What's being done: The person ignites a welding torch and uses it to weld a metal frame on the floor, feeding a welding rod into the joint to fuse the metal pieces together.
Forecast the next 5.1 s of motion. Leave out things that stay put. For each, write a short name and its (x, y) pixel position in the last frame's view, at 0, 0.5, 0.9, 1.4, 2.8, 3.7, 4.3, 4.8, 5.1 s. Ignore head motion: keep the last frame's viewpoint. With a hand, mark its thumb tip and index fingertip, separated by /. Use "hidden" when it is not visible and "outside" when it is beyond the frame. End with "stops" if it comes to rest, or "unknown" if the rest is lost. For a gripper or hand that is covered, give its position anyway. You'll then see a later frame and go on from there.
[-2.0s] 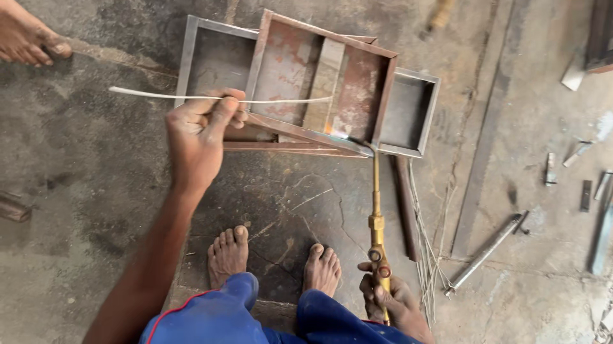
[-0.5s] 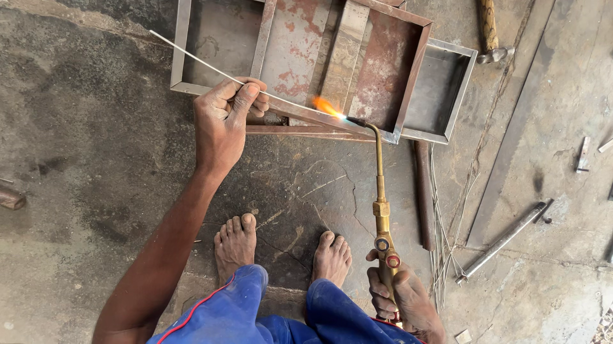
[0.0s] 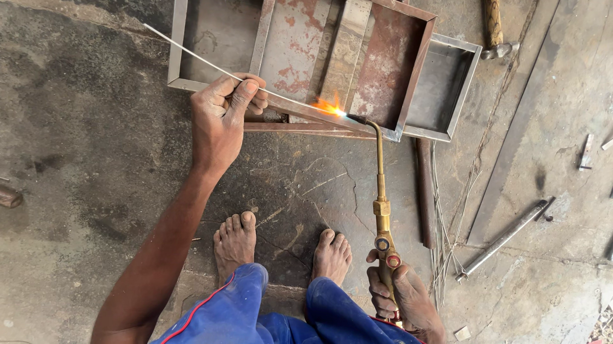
thin welding rod: (236, 78) (236, 78) (235, 81) (236, 84) (238, 87) (240, 90) (243, 97) stops
left hand: (254, 82)/(263, 84) (255, 84)/(263, 84) (256, 86)/(264, 86) (258, 90)/(266, 89) (258, 92)/(266, 91) (258, 96)/(267, 92) (263, 103)/(272, 99) stops

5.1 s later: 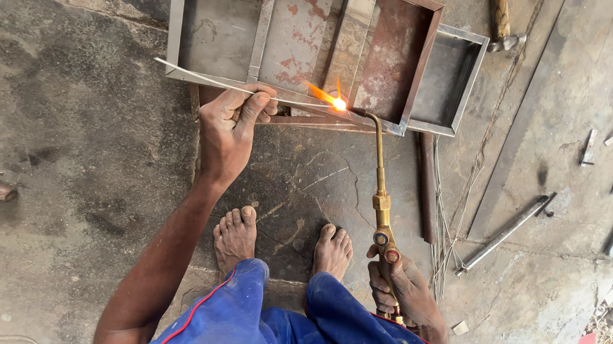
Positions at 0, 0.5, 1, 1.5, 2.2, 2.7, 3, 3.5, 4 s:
brass welding torch: (381, 202) (380, 203) (379, 202) (443, 222) (377, 199) (370, 196) (371, 197) (379, 197) (377, 197)
thin welding rod: (244, 91) (245, 92) (244, 95) (251, 115) (290, 98) (310, 71) (302, 67) (203, 59) (204, 66)
left hand: (264, 96)/(271, 91) (264, 97)/(272, 91) (263, 99)/(270, 95) (268, 118)/(268, 110) (307, 111)/(304, 104) (324, 91)/(316, 89) (319, 86)/(311, 87) (224, 58)/(235, 64) (225, 67)/(232, 62)
right hand: (398, 256)/(368, 256) (398, 258)/(367, 257) (394, 255)/(366, 256) (454, 286)/(412, 272) (395, 251)/(365, 253) (388, 248)/(359, 247) (390, 248)/(359, 248) (396, 249)/(368, 253) (392, 249)/(366, 252)

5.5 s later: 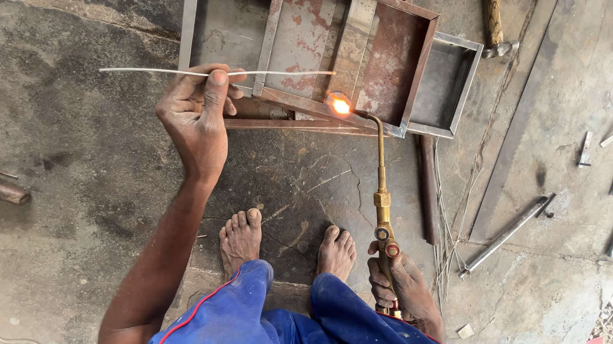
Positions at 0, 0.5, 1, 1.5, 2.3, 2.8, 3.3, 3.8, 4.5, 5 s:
thin welding rod: (217, 74) (222, 80) (227, 82) (234, 89) (249, 91) (251, 95) (236, 88) (239, 91) stops
left hand: (221, 73)/(227, 70) (230, 80)/(233, 73) (237, 82)/(236, 75) (244, 89)/(244, 85) (258, 92)/(258, 86) (259, 99)/(261, 90) (242, 87)/(242, 83) (245, 90)/(244, 89) (246, 91)/(246, 92) (252, 95)/(250, 91)

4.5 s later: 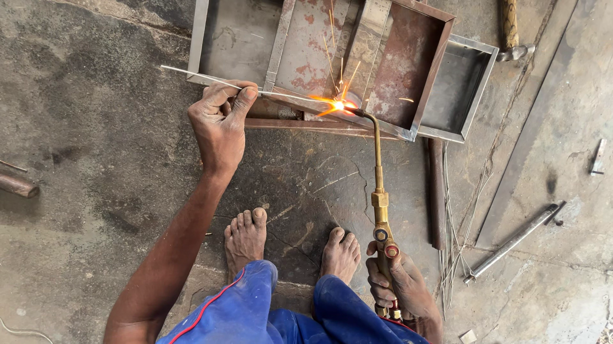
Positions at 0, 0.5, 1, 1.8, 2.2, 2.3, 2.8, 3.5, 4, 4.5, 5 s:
thin welding rod: (249, 90) (252, 91) (251, 92) (251, 97) (211, 91) (194, 89) (150, 80) (147, 77) (153, 78) stops
left hand: (256, 90)/(255, 90) (262, 93)/(260, 89) (260, 93)/(258, 89) (260, 98)/(258, 94) (216, 93)/(216, 91) (200, 88)/(198, 86) (153, 82)/(156, 77) (147, 78)/(144, 73) (143, 80)/(150, 72) (146, 80)/(154, 75) (148, 79)/(150, 72)

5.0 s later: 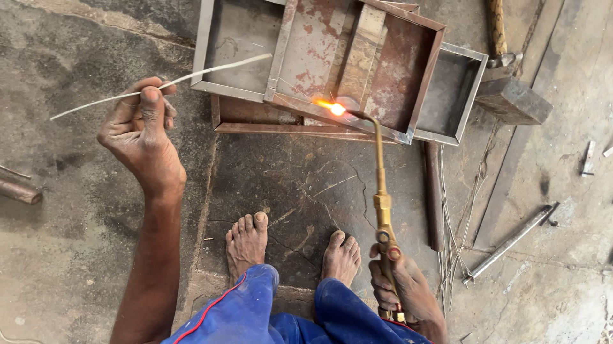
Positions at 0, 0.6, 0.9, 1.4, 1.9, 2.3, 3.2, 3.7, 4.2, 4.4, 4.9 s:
brass welding torch: (382, 201) (397, 212) (388, 212) (377, 207) (377, 206) (382, 206) (374, 204) (379, 205) (402, 202) (382, 192) (356, 183)
thin welding rod: (161, 87) (259, 115) (258, 111) (255, 116) (255, 118) (259, 124) (264, 142) (188, 124) (158, 114) (185, 120) (194, 93)
left hand: (155, 87)/(157, 80) (252, 114)/(256, 109) (254, 111)/(259, 107) (253, 116)/(256, 110) (253, 120)/(255, 112) (257, 127)/(260, 121) (260, 144)/(260, 138) (177, 129)/(186, 130) (146, 121)/(147, 115) (176, 124)/(179, 118) (187, 94)/(193, 92)
right hand: (399, 252)/(373, 256) (409, 259)/(382, 263) (404, 265)/(375, 265) (395, 256)/(367, 260) (395, 256)/(365, 258) (398, 254)/(369, 258) (391, 252)/(364, 256) (396, 254)/(369, 258) (408, 261)/(383, 259) (400, 240)/(372, 249) (376, 227)/(355, 241)

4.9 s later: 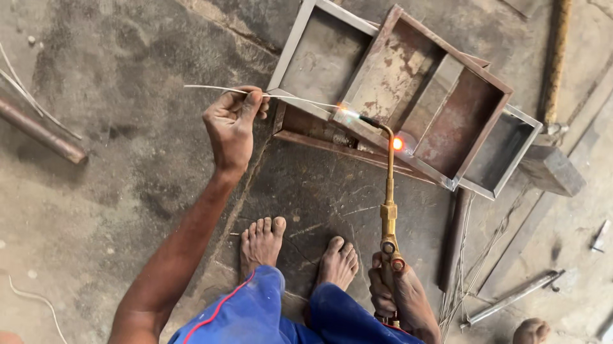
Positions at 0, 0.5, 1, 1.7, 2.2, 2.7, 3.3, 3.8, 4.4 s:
thin welding rod: (262, 95) (261, 81) (265, 83) (266, 88) (267, 89) (266, 90) (266, 91) (273, 94) (276, 99)
left hand: (257, 95)/(262, 93) (264, 81)/(268, 79) (266, 82)/(269, 80) (260, 86)/(263, 85) (261, 87)/(263, 85) (262, 89)/(263, 88) (263, 90)/(266, 89) (272, 93)/(276, 90) (271, 100)/(276, 96)

